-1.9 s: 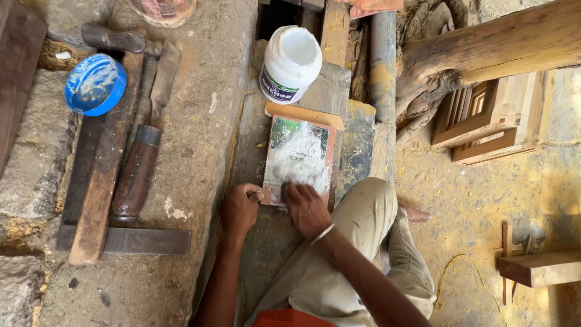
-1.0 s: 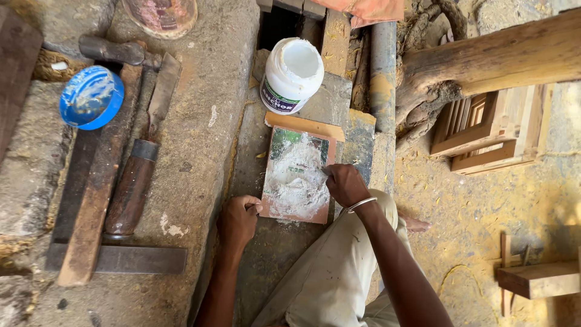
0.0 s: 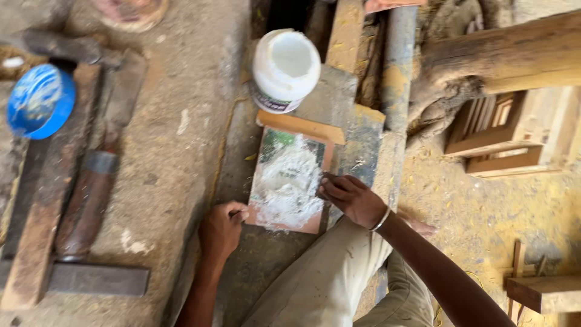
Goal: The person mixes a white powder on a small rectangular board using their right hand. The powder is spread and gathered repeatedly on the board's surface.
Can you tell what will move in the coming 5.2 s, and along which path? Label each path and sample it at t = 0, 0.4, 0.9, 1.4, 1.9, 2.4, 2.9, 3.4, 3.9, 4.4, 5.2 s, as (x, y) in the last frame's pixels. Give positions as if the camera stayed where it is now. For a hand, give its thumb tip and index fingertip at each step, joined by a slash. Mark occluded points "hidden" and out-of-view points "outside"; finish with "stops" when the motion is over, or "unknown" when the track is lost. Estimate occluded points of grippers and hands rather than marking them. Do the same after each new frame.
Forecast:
small metal putty scraper: (324, 184) (326, 187) (325, 177) (314, 186) (316, 200) (292, 190) (300, 210) (287, 209) (276, 208) (288, 187) (295, 209)
right hand: (336, 199)/(318, 189) (336, 204)/(326, 192) (331, 182)/(328, 174) (323, 187)/(312, 186) (313, 208)/(314, 206) (299, 211)/(293, 196) (305, 215)/(295, 206) (276, 207)/(266, 199) (274, 220)/(273, 218) (294, 199)/(287, 191) (311, 214)/(295, 212)

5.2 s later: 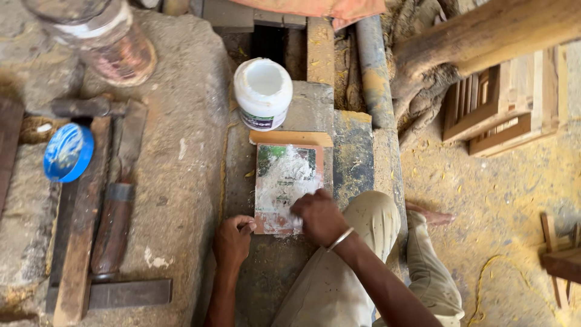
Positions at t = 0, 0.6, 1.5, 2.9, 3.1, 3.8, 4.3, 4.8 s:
small metal putty scraper: (295, 213) (284, 229) (291, 226) (324, 207) (328, 205) (331, 206) (332, 206) (320, 178)
left hand: (254, 223)/(250, 221) (253, 221)/(250, 220) (251, 225)/(249, 225) (263, 232)/(261, 231) (290, 248)/(281, 238) (292, 242)/(289, 236) (271, 221)/(269, 210) (247, 227)/(243, 222)
right hand: (310, 215)/(295, 216) (295, 242)/(287, 234) (304, 223)/(291, 224) (328, 217)/(325, 205) (331, 213)/(330, 202) (336, 218)/(335, 208) (337, 215)/(336, 206) (328, 178)/(319, 174)

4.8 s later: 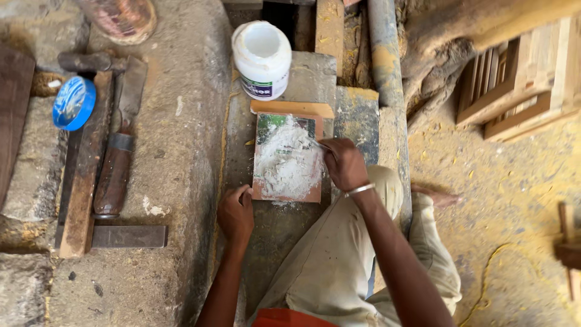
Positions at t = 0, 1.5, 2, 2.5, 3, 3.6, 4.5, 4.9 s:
small metal putty scraper: (320, 145) (298, 158) (274, 159) (288, 151) (306, 158) (318, 174) (301, 187) (298, 189)
right hand: (328, 145)/(320, 141) (301, 162)/(301, 165) (285, 157)/(273, 162) (300, 158)/(291, 161) (317, 166)/(312, 166) (312, 177)/(314, 179) (308, 187)/(299, 180) (305, 187)/(293, 185)

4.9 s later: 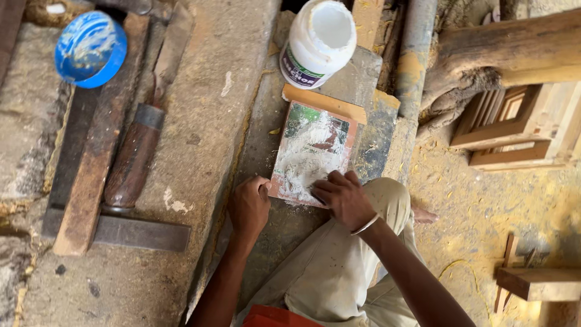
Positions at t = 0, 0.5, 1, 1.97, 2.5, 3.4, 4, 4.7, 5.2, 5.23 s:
small metal putty scraper: (316, 193) (331, 174) (338, 186) (316, 167) (316, 199) (317, 174) (334, 169) (334, 190) (312, 164) (311, 172)
right hand: (323, 192)/(311, 187) (341, 179)/(331, 176) (336, 188)/(334, 201) (325, 176)/(322, 171) (321, 198)/(312, 190) (336, 177)/(314, 174) (347, 176)/(333, 169) (326, 191)/(321, 193) (320, 180)/(317, 168) (318, 184)/(314, 171)

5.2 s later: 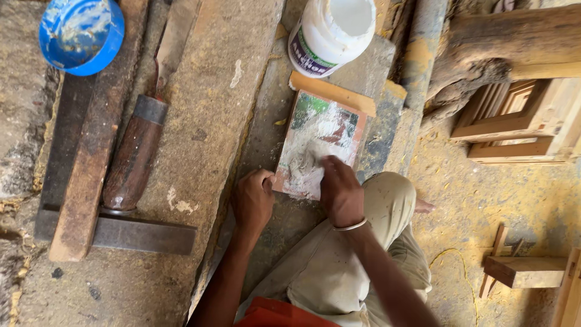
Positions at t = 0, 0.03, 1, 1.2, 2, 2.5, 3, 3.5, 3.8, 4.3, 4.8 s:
small metal putty scraper: (319, 156) (316, 164) (298, 178) (308, 180) (343, 165) (350, 166) (323, 184) (326, 166) (311, 194) (315, 185) (325, 150)
left hand: (270, 179)/(271, 175) (270, 179)/(270, 175) (269, 179)/(269, 175) (269, 178)/(270, 174) (281, 171)/(275, 170) stops
right hand: (326, 173)/(323, 160) (323, 177)/(319, 163) (302, 191)/(307, 191) (316, 195)/(320, 192) (349, 169)/(346, 178) (344, 168)/(343, 164) (325, 180)/(321, 173) (332, 172)/(321, 166) (316, 193)/(308, 189) (323, 206)/(313, 188) (330, 155)/(323, 148)

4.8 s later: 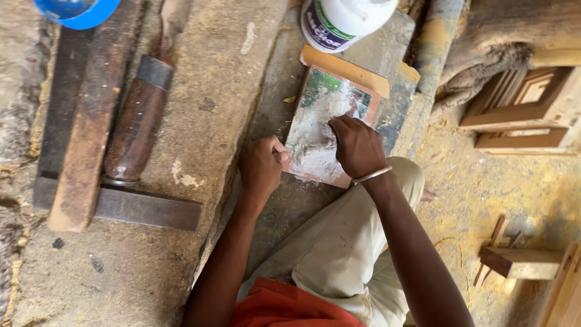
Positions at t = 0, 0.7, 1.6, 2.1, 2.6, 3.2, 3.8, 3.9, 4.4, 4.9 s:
small metal putty scraper: (334, 128) (306, 162) (321, 147) (351, 133) (357, 122) (362, 154) (353, 162) (369, 145) (332, 163) (319, 140)
right hand: (339, 133)/(332, 125) (314, 160)/(304, 163) (340, 152)/(322, 148) (363, 140)/(347, 136) (367, 124)/(363, 124) (363, 158)/(366, 167) (353, 157)/(351, 157) (364, 145)/(362, 144) (338, 178)/(332, 160) (333, 156)/(319, 138)

